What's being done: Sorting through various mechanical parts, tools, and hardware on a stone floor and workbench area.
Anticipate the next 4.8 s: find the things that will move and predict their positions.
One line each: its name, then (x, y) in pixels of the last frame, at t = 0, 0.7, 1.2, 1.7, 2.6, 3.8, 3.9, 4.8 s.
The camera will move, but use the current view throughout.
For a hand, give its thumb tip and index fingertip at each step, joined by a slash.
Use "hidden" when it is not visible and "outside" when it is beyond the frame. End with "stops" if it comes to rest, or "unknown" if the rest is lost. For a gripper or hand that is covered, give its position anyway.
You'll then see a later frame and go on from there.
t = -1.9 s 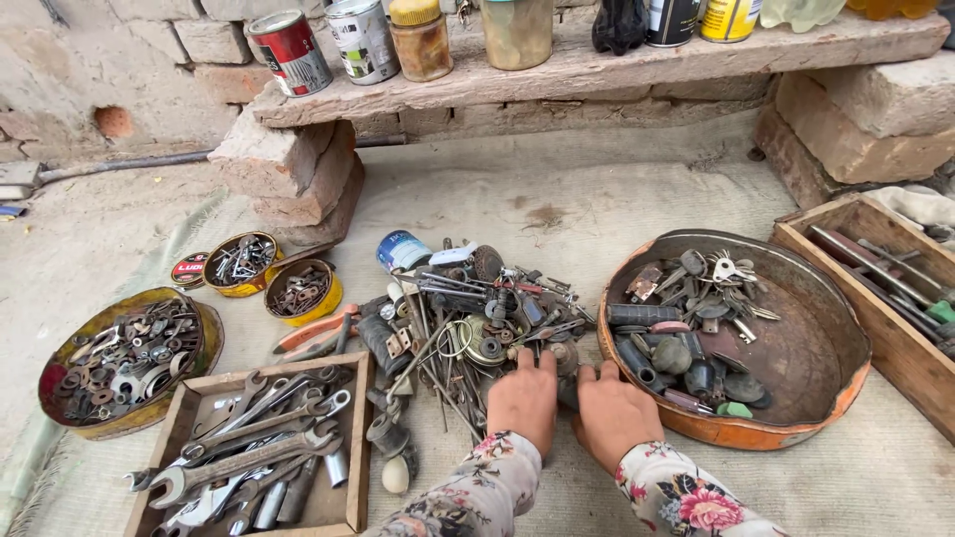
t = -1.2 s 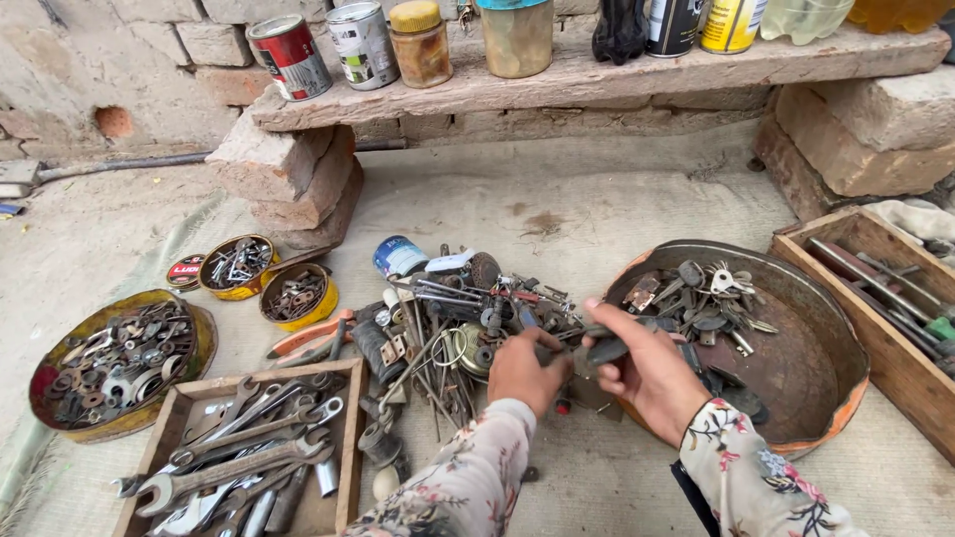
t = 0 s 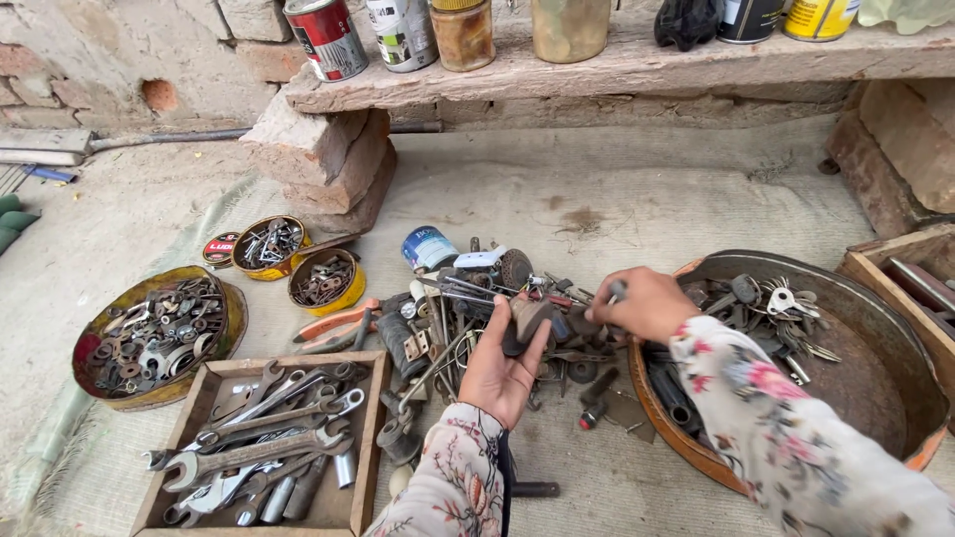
handful of dark flat scraps: (534, 324) (760, 336) (733, 375) (733, 375) hidden hidden hidden hidden
rusty metal piece with round end: hidden hidden hidden (588, 316) (753, 315) (703, 299) stops
left hand: (494, 300)/(524, 297) (702, 294)/(701, 290) (611, 277)/(624, 272) (567, 356)/(575, 332) (588, 329)/(584, 302) (570, 303)/(567, 276) (567, 313)/(555, 272) (562, 348)/(555, 320)
right hand: (591, 319)/(598, 318) (771, 310)/(755, 311) (722, 312)/(715, 298) (611, 368)/(601, 346) (787, 348)/(792, 333) (593, 329)/(590, 313) (591, 321)/(585, 302) (770, 359)/(784, 346)

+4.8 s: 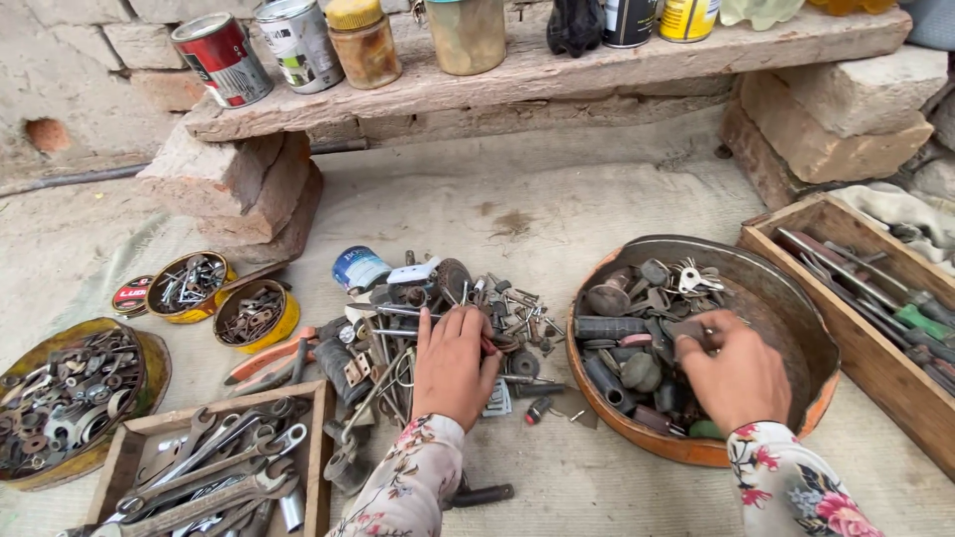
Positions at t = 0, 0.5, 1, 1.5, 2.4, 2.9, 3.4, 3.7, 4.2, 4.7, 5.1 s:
small red screwdriver: (486, 343) (409, 318) (435, 292) (763, 294) hidden hidden hidden hidden hidden hidden hidden
long dark rectangular block: hidden hidden hidden hidden hidden (454, 252) (663, 322) (710, 318) (749, 316) (756, 341) (756, 341)
left hand: (495, 356)/(485, 331) (397, 329)/(389, 323) (413, 312)/(422, 298) (665, 343)/(677, 341) (481, 296)/(472, 276) (452, 283)/(436, 258) (630, 336)/(654, 297) (655, 343)/(650, 286) (603, 379)/(595, 335) (479, 389)/(458, 350) (413, 389)/(393, 363)
right hand: (682, 340)/(693, 326) (593, 319)/(602, 294) (495, 353)/(488, 356) (757, 307)/(748, 318) (662, 284)/(658, 276) (575, 322)/(569, 316) (668, 287)/(641, 305) (742, 315)/(724, 323) (716, 355)/(743, 345) (596, 364)/(603, 344) (469, 388)/(460, 356)

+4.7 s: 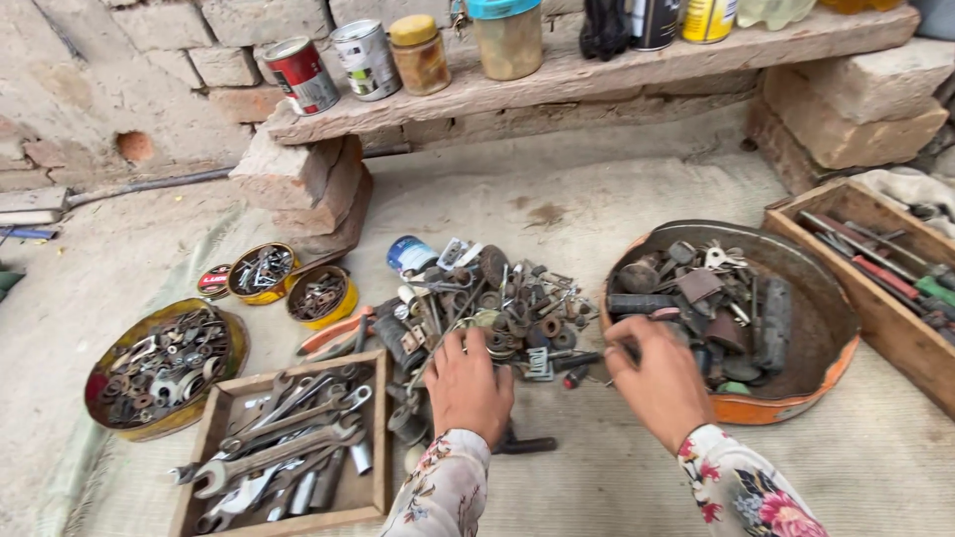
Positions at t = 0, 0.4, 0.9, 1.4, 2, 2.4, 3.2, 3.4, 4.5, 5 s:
blue paint can: (412, 255) (412, 255) (412, 255) (412, 255) (412, 255) (412, 255) (391, 258) (365, 228) (245, 147) (245, 147)
round Lube tin with red label: (484, 344) (484, 344) (497, 331) (526, 313) (358, 237) (281, 194) (267, 174) (265, 171) (264, 186) (264, 186)
left hand: (507, 371)/(487, 336) (446, 374)/(428, 351) (457, 371)/(445, 355) (479, 349)/(466, 348) (346, 247)/(359, 256) (294, 195)/(284, 208) (289, 187)/(262, 183) (297, 199)/(251, 182) (322, 232)/(311, 248) (450, 282)/(441, 273)
right hand: (614, 347)/(622, 329) (497, 371)/(489, 343) (500, 352)/(514, 339) (556, 317)/(551, 330) (408, 254)/(404, 264) (380, 257)/(378, 266) (392, 284)/(422, 246) (360, 252)/(399, 218) (399, 264)/(402, 247) (488, 257)/(517, 257)

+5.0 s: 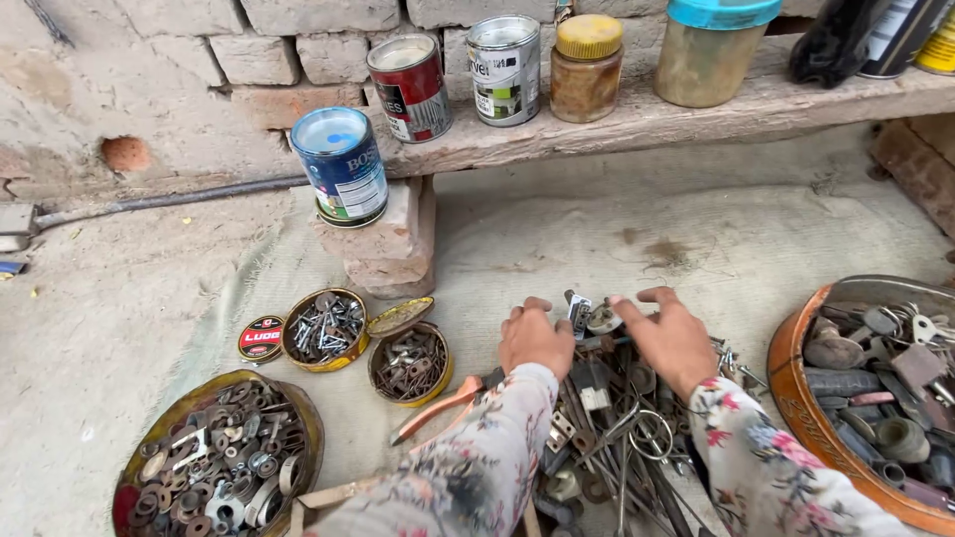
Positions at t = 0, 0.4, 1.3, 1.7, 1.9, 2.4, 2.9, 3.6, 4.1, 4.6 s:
white rectangular plastic plate: (577, 312) (571, 311) (898, 309) outside outside (950, 390) stops
round white cap: (604, 316) (603, 318) (924, 350) outside outside outside stops
rusty perforated disc: (633, 326) (633, 326) (633, 326) (633, 326) (633, 326) (610, 328) (591, 329) (890, 282) (951, 325) outside
long dark metal rod: hidden hidden (567, 319) (567, 319) (567, 319) (560, 309) (554, 299) (680, 193) (626, 258) (585, 282)
left hand: (564, 325)/(545, 310) (580, 331)/(557, 328) (917, 327)/(864, 316) outside outside (603, 278)/(589, 267) (565, 314)/(551, 315) (706, 196)/(686, 198) (627, 127)/(640, 115) (460, 223)/(473, 202)
right hand: (623, 298)/(649, 295) (609, 332)/(619, 305) outside/(947, 349) outside outside (684, 290)/(671, 280) (600, 313)/(588, 306) (905, 293)/(909, 295) (940, 329)/outside (765, 335)/(752, 321)

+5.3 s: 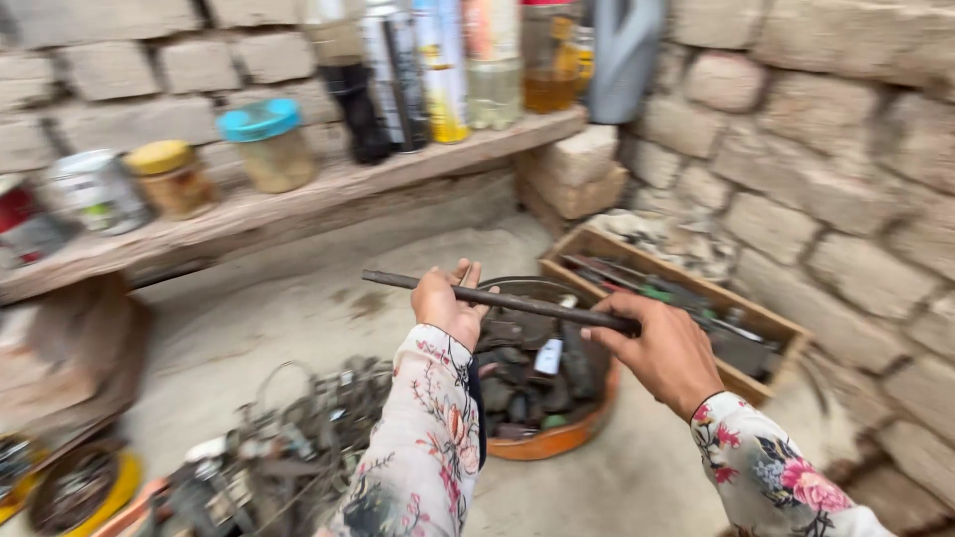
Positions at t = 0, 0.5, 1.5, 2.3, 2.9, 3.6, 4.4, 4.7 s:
long dark metal rod: (500, 300) (675, 269) (658, 283) (655, 272) stops
bent wire loop: (288, 373) (288, 373) (288, 373) (288, 373) (299, 414) (249, 301) (353, 378) (495, 356)
left hand: (439, 271)/(448, 273) (667, 241)/(637, 247) (680, 350)/(647, 311) (306, 477)/(264, 465) (298, 473)/(283, 463) (177, 283)/(197, 276) (348, 346)/(398, 342) (480, 328)/(490, 337)
right hand: (589, 334)/(599, 320) (741, 311)/(751, 306) (741, 348)/(729, 312) (418, 467)/(414, 452) (352, 449)/(353, 455) (277, 372)/(276, 377) (382, 399)/(376, 416) (555, 393)/(547, 402)

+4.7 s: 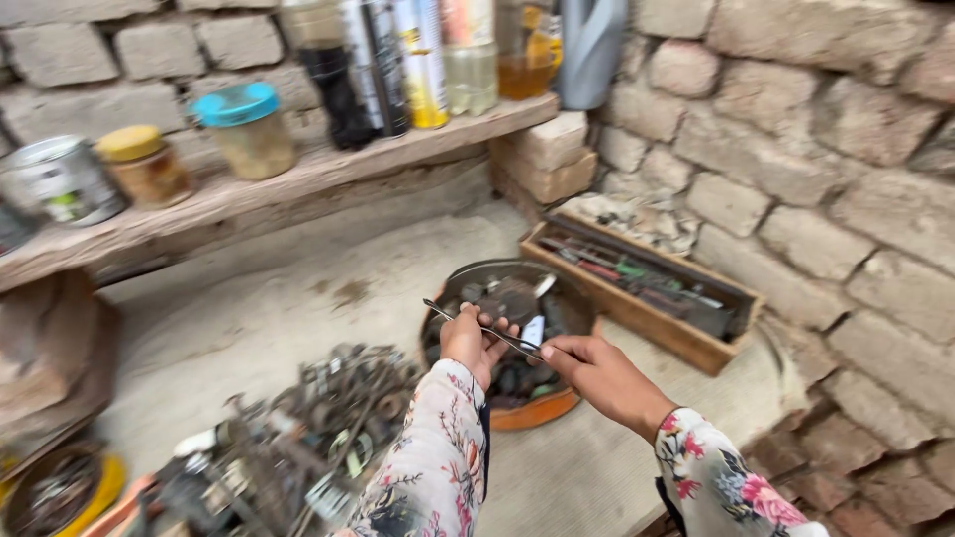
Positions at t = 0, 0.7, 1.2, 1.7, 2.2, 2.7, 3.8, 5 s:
bent wire loop: (485, 327) (616, 265) (611, 251) stops
thin metal rod with bent end: hidden hidden hidden hidden (336, 435) (387, 412) (404, 361) (628, 252)
left hand: (468, 303)/(478, 311) (581, 262)/(550, 254) (613, 269)/(576, 248) (558, 306)/(532, 270) (381, 405)/(343, 379) (304, 473)/(284, 449) (321, 396)/(377, 388) (625, 297)/(621, 268)
right hand: (545, 354)/(537, 365) (666, 274)/(658, 271) (662, 281)/(663, 263) (581, 305)/(568, 294) (422, 415)/(416, 403) (377, 436)/(384, 454) (417, 339)/(413, 346) (665, 273)/(656, 253)

